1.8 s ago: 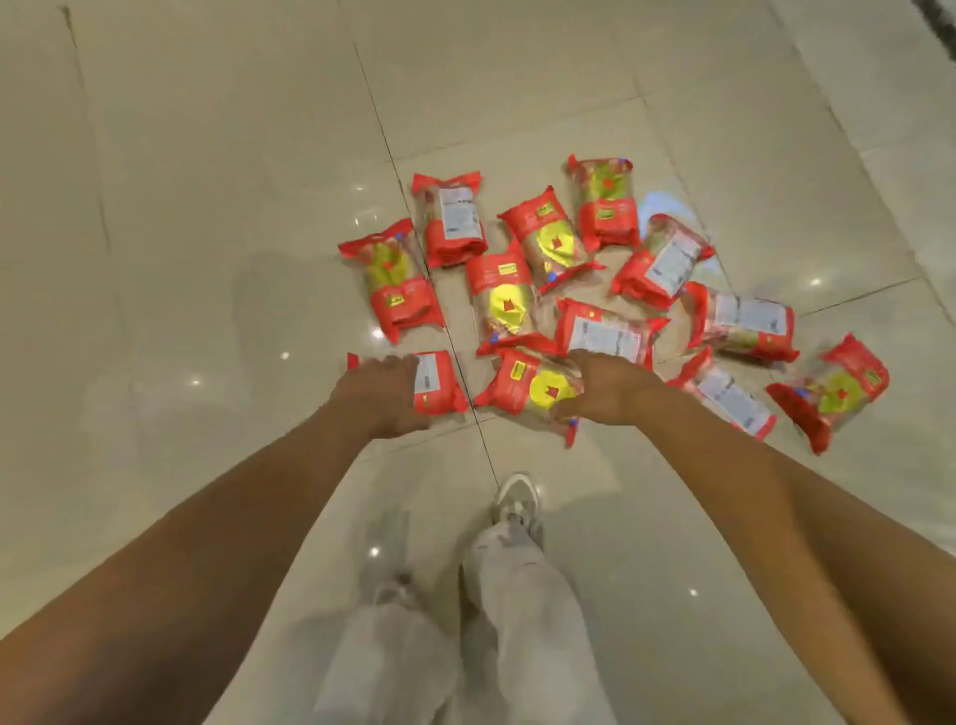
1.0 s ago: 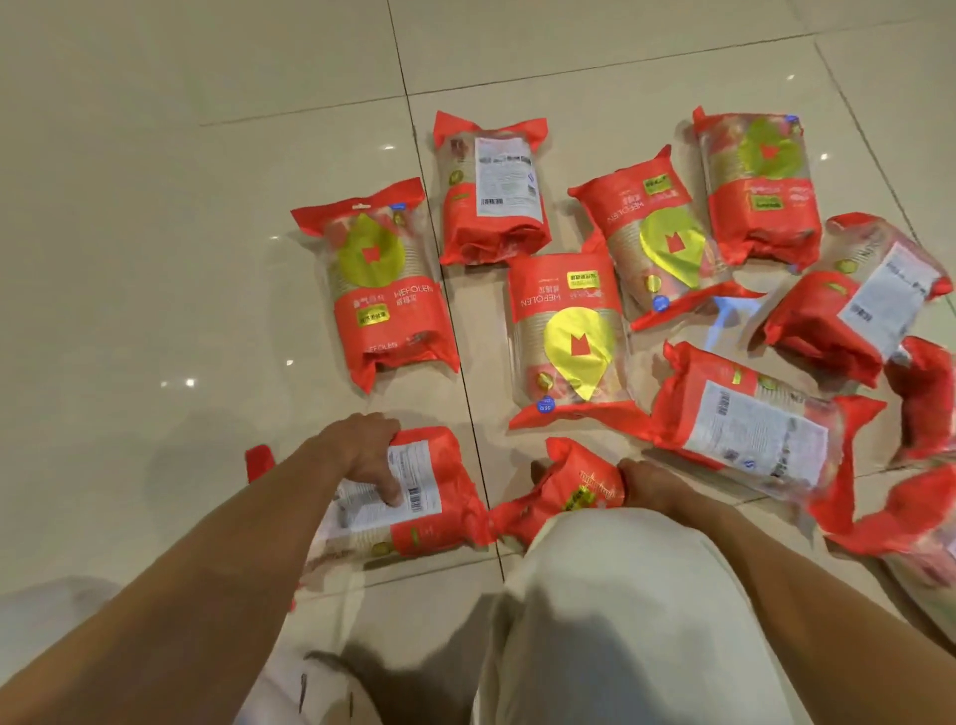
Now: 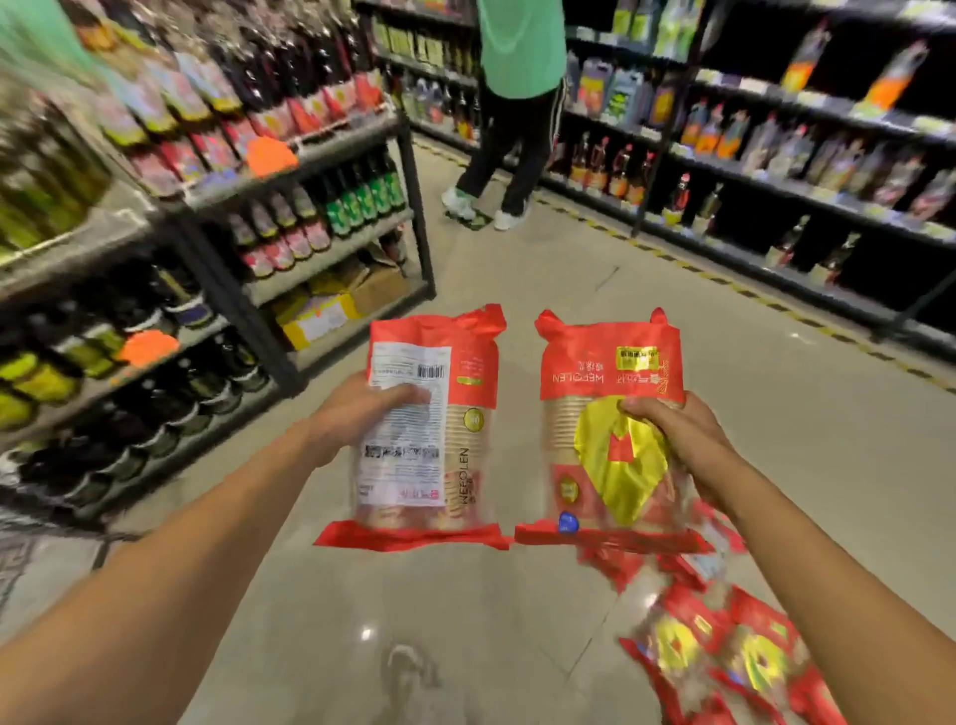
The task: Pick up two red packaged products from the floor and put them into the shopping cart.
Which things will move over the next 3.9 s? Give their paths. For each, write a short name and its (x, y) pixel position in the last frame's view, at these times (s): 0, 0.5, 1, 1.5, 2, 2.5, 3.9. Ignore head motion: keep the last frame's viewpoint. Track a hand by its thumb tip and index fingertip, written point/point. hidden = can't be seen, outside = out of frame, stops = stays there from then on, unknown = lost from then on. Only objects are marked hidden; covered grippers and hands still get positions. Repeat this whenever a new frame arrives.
red pack of paper cups: (424, 431) outside outside outside outside outside outside
red pack of paper cups: (612, 433) (59, 430) outside outside outside outside outside
left hand: (431, 397)/(430, 385) outside outside outside outside outside outside
right hand: (621, 405)/(626, 398) (42, 393)/(91, 368) outside outside outside outside outside

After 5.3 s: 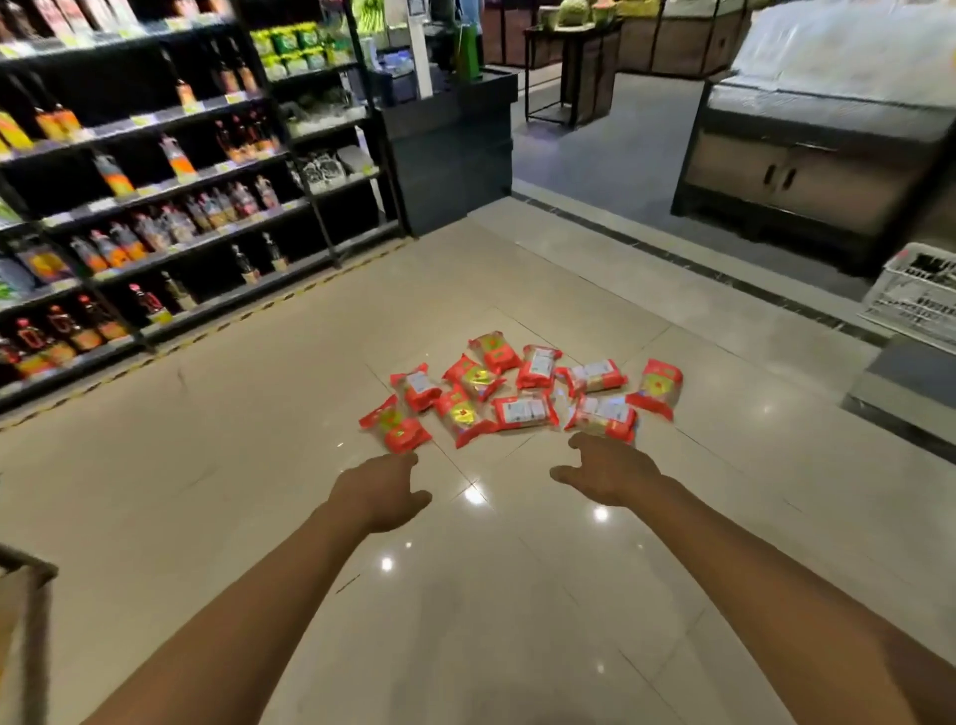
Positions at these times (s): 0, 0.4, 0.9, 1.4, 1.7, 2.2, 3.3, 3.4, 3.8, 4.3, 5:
red pack of paper cups: (523, 411) (523, 411) (523, 411) (523, 411) (525, 409) (532, 369) (294, 278) (254, 323) outside hidden hidden
red pack of paper cups: (603, 417) (603, 417) (603, 417) (603, 417) (602, 416) (596, 365) (366, 239) (328, 273) (143, 540) outside hidden
left hand: (430, 489)/(415, 451) (486, 361)/(478, 347) (529, 318)/(520, 309) (542, 380)/(535, 373) (533, 408)/(528, 398) (538, 359)/(523, 363) (281, 249)/(253, 268) (232, 296)/(210, 309) outside unknown
right hand: (549, 465)/(569, 432) (563, 353)/(580, 343) (586, 312)/(594, 308) (587, 377)/(594, 379) (599, 415)/(602, 409) (589, 361)/(593, 362) (352, 227)/(349, 226) (310, 257)/(305, 253) (85, 518)/(45, 543) outside unknown

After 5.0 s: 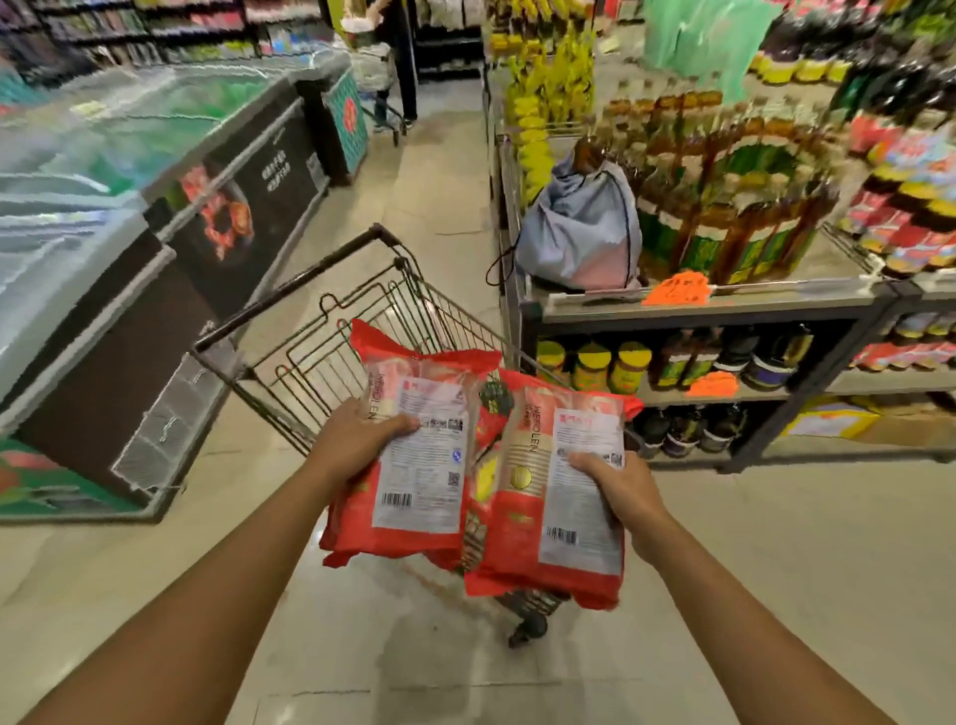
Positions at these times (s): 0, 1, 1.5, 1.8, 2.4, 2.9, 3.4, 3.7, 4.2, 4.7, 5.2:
red pack of paper cups: (409, 451) (456, 417) (457, 423) (458, 414) stops
left hand: (423, 425)/(402, 422) (464, 407)/(459, 404) (464, 408)/(455, 405) (475, 388)/(472, 383) (679, 389)/(700, 361) unknown
right hand: (569, 458)/(570, 453) (555, 481)/(565, 500) (562, 484)/(591, 504) (541, 433)/(566, 440) (728, 444)/(808, 456) unknown

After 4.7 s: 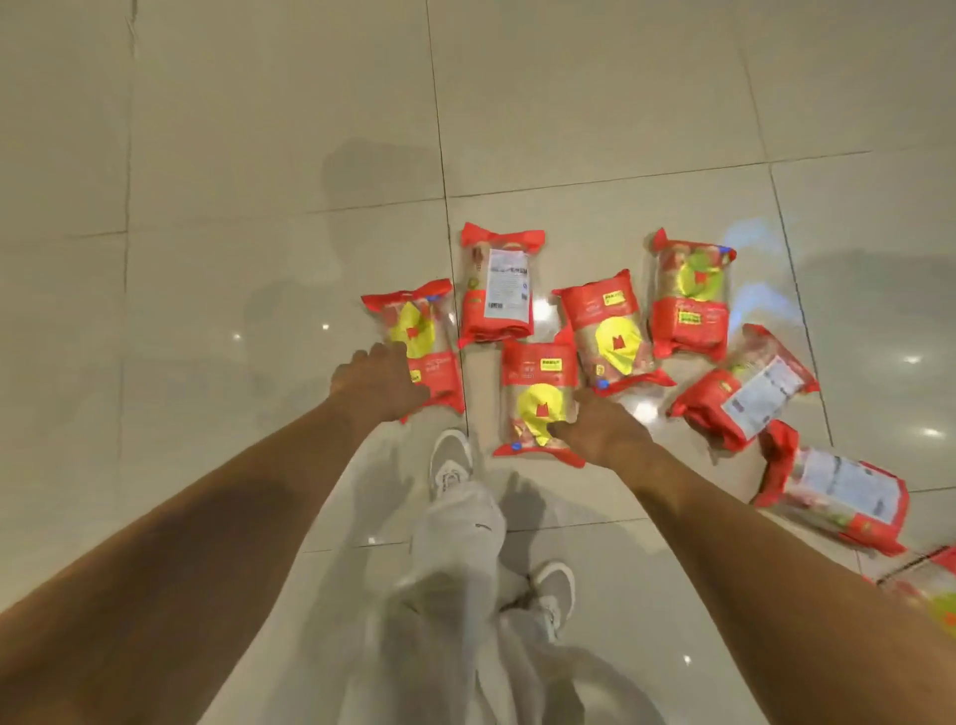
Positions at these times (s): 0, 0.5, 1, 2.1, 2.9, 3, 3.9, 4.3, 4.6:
red pack of paper cups: (418, 344) (419, 350) (385, 367) hidden hidden hidden hidden outside outside
red pack of paper cups: (539, 401) (539, 398) (544, 397) hidden hidden hidden hidden outside outside
left hand: (429, 387)/(399, 354) (427, 364)/(392, 355) (390, 367)/(374, 373) unknown
right hand: (546, 423)/(572, 399) (534, 408)/(562, 393) (538, 404)/(558, 380) unknown

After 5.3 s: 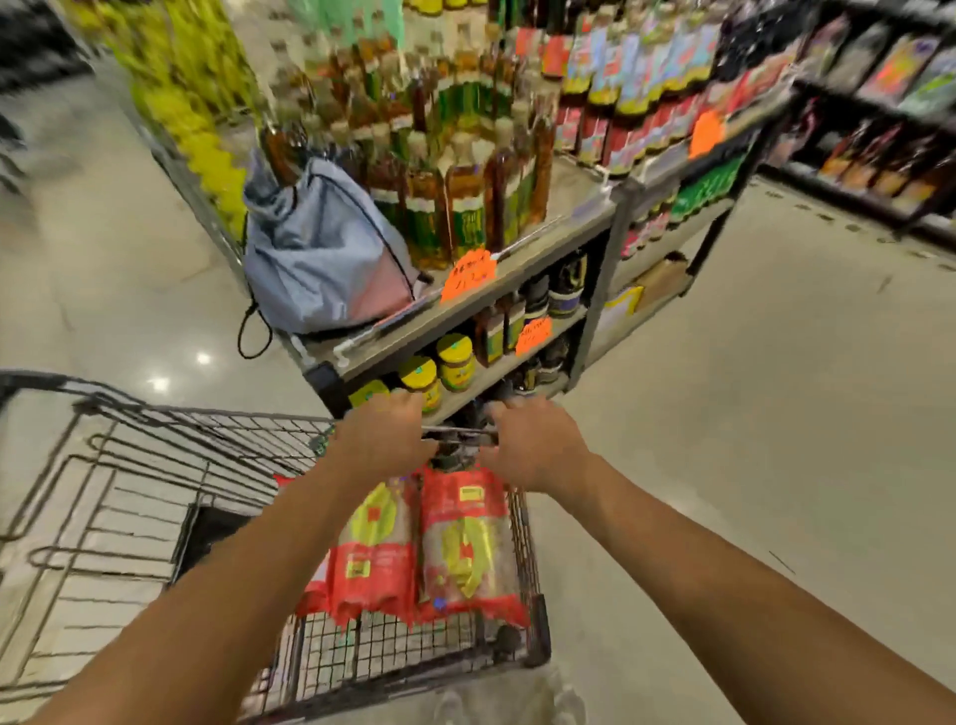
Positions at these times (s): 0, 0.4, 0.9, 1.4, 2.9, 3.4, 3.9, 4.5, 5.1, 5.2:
left hand: (438, 438)/(416, 413) (699, 487)/(694, 421) outside outside outside outside outside outside outside outside
right hand: (476, 447)/(496, 415) (778, 531)/(819, 496) outside unknown

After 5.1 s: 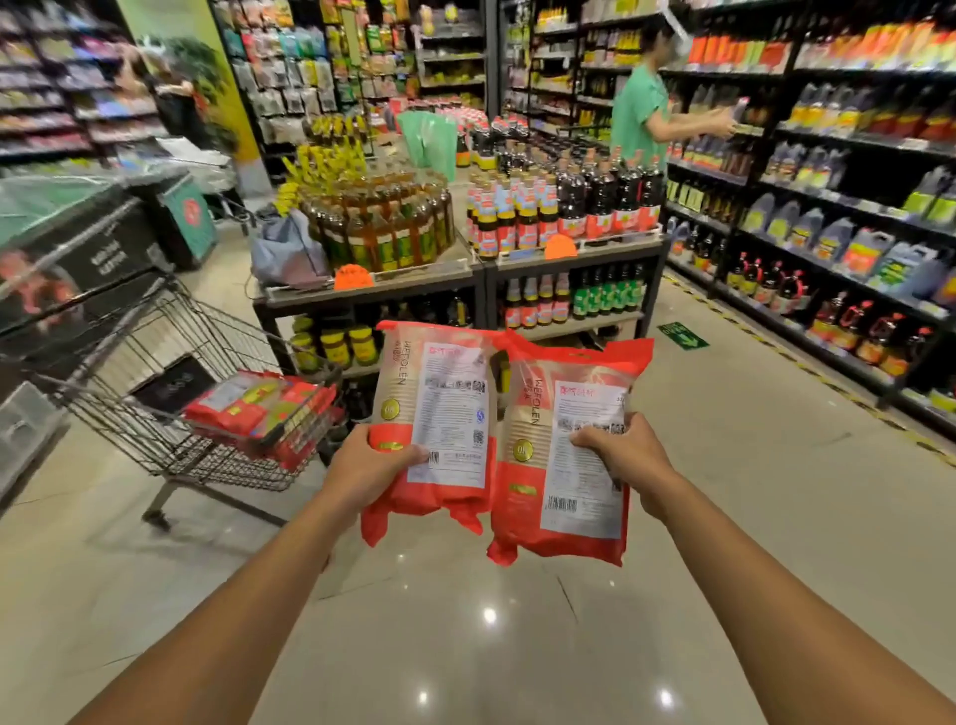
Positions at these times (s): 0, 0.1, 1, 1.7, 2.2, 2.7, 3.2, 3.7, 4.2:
red pack of paper cups: (433, 426) (373, 401) (60, 376) (119, 324) (199, 358) (207, 370) (153, 328) hidden hidden
red pack of paper cups: (568, 451) (502, 418) (188, 356) (190, 335) (229, 367) (247, 386) (189, 334) hidden hidden
left hand: (432, 454)/(399, 434) (377, 430)/(341, 413) (63, 395)/(30, 403) (114, 336)/(106, 340) (194, 369)/(191, 369) (200, 378)/(195, 380) (221, 311)/(235, 306) (265, 404)/(309, 393) (360, 624)/(427, 614)
right hand: (571, 438)/(597, 424) (504, 406)/(528, 393) (197, 351)/(203, 344) (208, 338)/(213, 335) (248, 377)/(246, 373) (254, 386)/(278, 400) (222, 315)/(253, 315) (249, 440)/(287, 459) outside

